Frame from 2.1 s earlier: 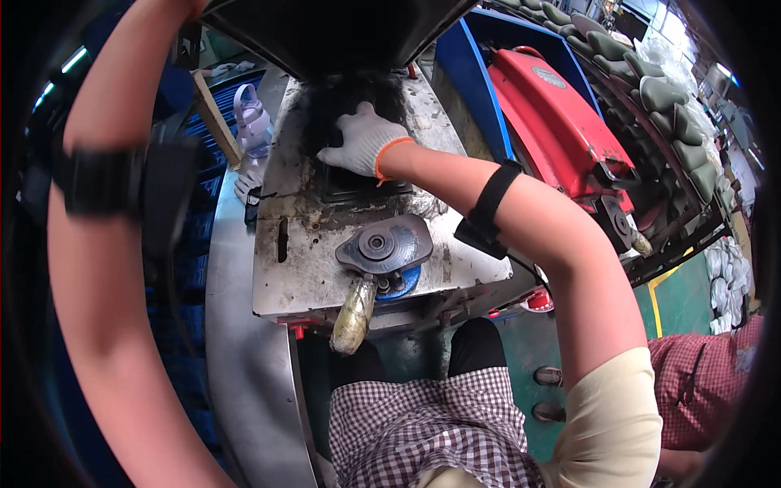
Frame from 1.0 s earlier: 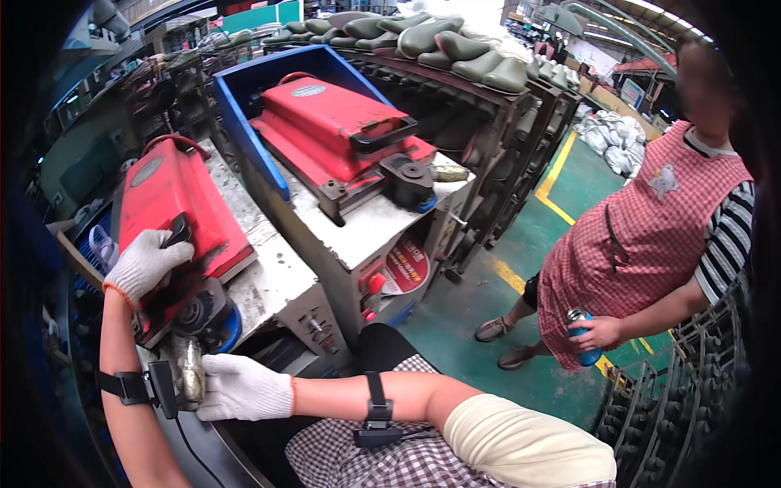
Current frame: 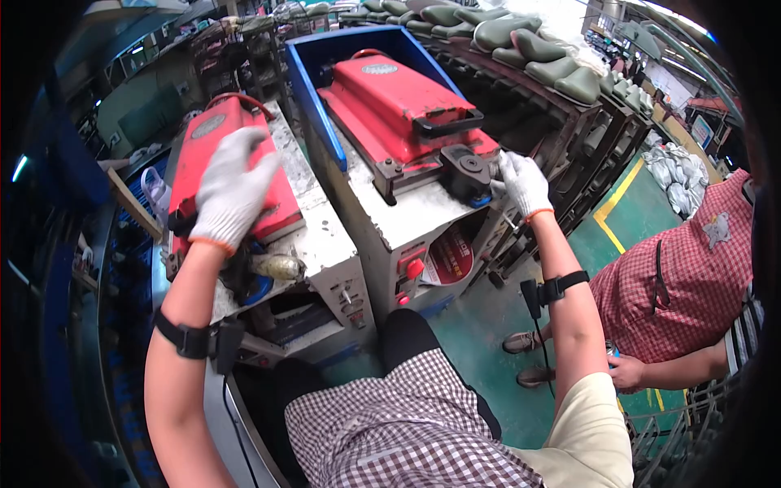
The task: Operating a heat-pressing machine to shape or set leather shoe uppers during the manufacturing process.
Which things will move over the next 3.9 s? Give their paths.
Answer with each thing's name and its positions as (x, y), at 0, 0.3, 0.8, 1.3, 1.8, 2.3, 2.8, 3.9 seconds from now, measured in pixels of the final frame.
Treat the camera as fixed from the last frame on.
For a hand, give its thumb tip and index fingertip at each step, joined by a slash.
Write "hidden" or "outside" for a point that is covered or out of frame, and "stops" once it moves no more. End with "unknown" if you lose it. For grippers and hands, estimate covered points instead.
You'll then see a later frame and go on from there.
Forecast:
red heat-press lid with black handle: (400, 104) (400, 104) (409, 97) (430, 40) (421, 18) (364, 74) stops
locking lever with tape-wrapped handle: (494, 171) (494, 169) (471, 193) stops
black leather shoe on green last: hidden hidden hidden (394, 120) (442, 122) (405, 224) (367, 267) (389, 285)
left hand: (271, 159)/(259, 140) (408, 171)/(405, 137) (421, 131)/(430, 92) (421, 5)/outside (409, 9)/outside (368, 253)/(380, 239) (345, 313)/(351, 285) (324, 272)/(356, 248)
right hand: (496, 155)/(496, 159) (501, 152)/(503, 160) (478, 182)/(476, 170) (403, 139)/(408, 105) (493, 96)/(465, 104) (487, 257)/(450, 225) (441, 306)/(415, 276) (443, 299)/(395, 311)

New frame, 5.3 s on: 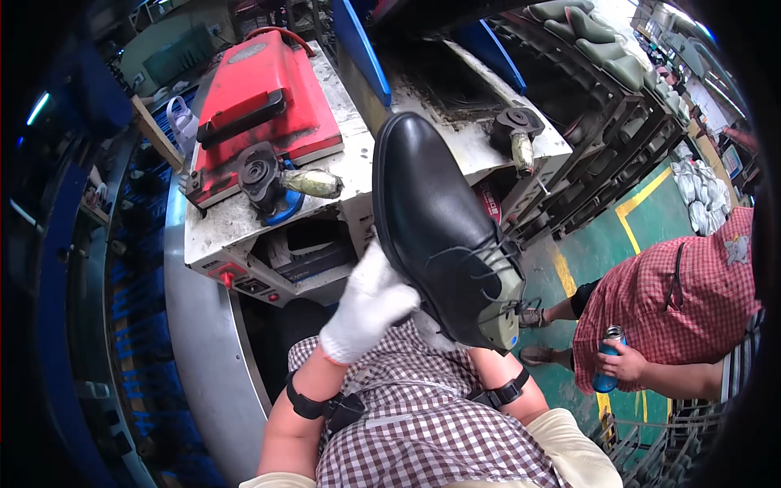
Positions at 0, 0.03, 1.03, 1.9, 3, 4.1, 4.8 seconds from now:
red heat-press lid with black handle: (433, 12) (433, 12) (433, 12) (433, 12) (433, 12) outside (495, 5)
black leather shoe on green last: (439, 232) (439, 235) (311, 220) (119, 293) hidden hidden hidden
left hand: (415, 288)/(413, 220) (403, 277)/(406, 216) (361, 412)/(316, 278) (130, 293)/(124, 295) (145, 432)/(148, 418) outside outside
right hand: (434, 298)/(427, 269) (434, 299)/(427, 271) (406, 276)/(359, 260) (321, 194)/(304, 179) (288, 209)/(280, 190) (452, 49)/(451, 39) (462, 86)/(460, 66)

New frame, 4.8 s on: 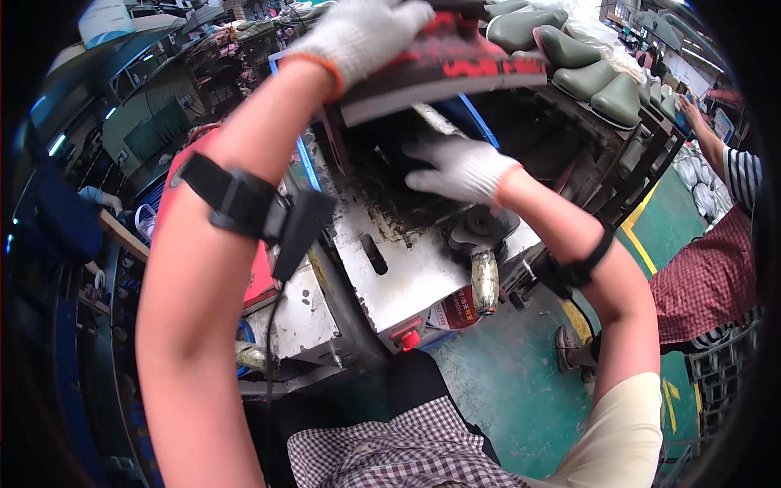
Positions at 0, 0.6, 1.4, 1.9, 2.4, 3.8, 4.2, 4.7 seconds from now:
red heat-press lid with black handle: (433, 61) (394, 125) (386, 126) (381, 132) stops
locking lever with tape-wrapped handle: (483, 265) (485, 252) (534, 248) stops
left hand: (436, 15)/(434, 10) (440, 186)/(455, 156) (380, 236)/(379, 194) (219, 271)/(205, 273) (224, 261)/(205, 267) (222, 259)/(203, 266) stops
right hand: (413, 180)/(412, 145) (478, 294)/(468, 279) (453, 167)/(457, 157) (457, 150)/(462, 148) (464, 149)/(468, 144) (448, 170)/(445, 156) stops

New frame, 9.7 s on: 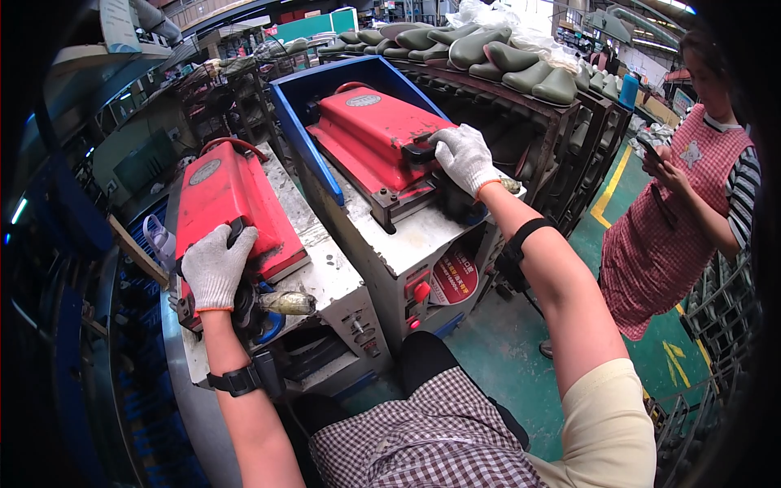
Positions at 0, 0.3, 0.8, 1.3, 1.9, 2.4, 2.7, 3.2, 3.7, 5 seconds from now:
red heat-press lid with black handle: (229, 207) (229, 207) (223, 220) (213, 201) (190, 137) (188, 165) stops
locking lever with tape-wrapped handle: (273, 301) (273, 301) (251, 330) (231, 344) stops
black leather shoe on green last: hidden hidden hidden hidden (240, 220) (275, 265) (253, 323) (235, 374) (231, 402) (144, 407)
left hand: (252, 232)/(230, 245) (254, 236)/(234, 244) (240, 242)/(235, 245) (198, 179)/(192, 151) (149, 156)/(126, 121) (176, 322)/(187, 289) (209, 388)/(220, 336) (204, 434)/(198, 395) (196, 450)/(190, 415) (159, 485)/outside
right hand: (439, 145)/(435, 142) (430, 149)/(427, 140) (264, 350)/(253, 311) (248, 291)/(234, 279) (222, 214)/(227, 203) (333, 260)/(299, 232) (291, 362)/(265, 317) (255, 373)/(240, 370) (238, 399)/(227, 388) (325, 269)/(316, 259)

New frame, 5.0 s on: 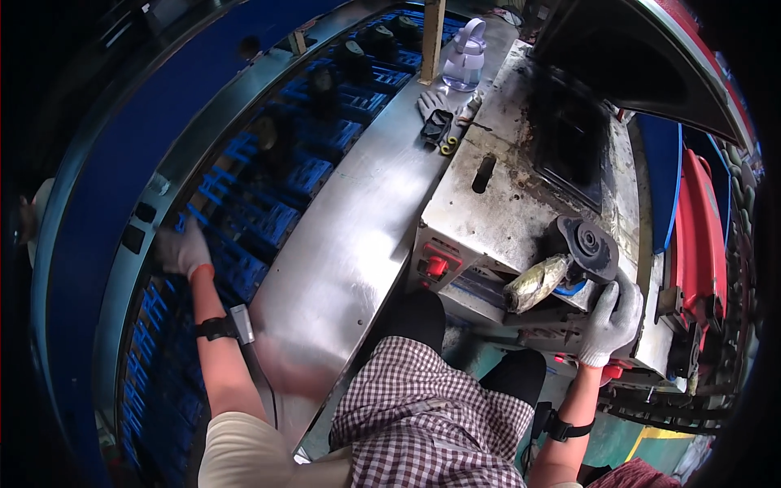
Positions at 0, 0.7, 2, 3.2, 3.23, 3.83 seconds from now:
red heat-press lid with black handle: (641, 61) (641, 61) (649, 63) (626, 83) (627, 85) (633, 91)
black leather shoe on green last: (171, 242) (232, 232) (579, 123) (622, 158) stops
left hand: (196, 213)/(169, 226) (201, 236)/(233, 223) unknown
right hand: (614, 284)/(618, 269) (623, 275)/(623, 256) (548, 135)/(568, 119) (485, 256)/(495, 243) (485, 266)/(495, 253) (491, 260)/(501, 248)

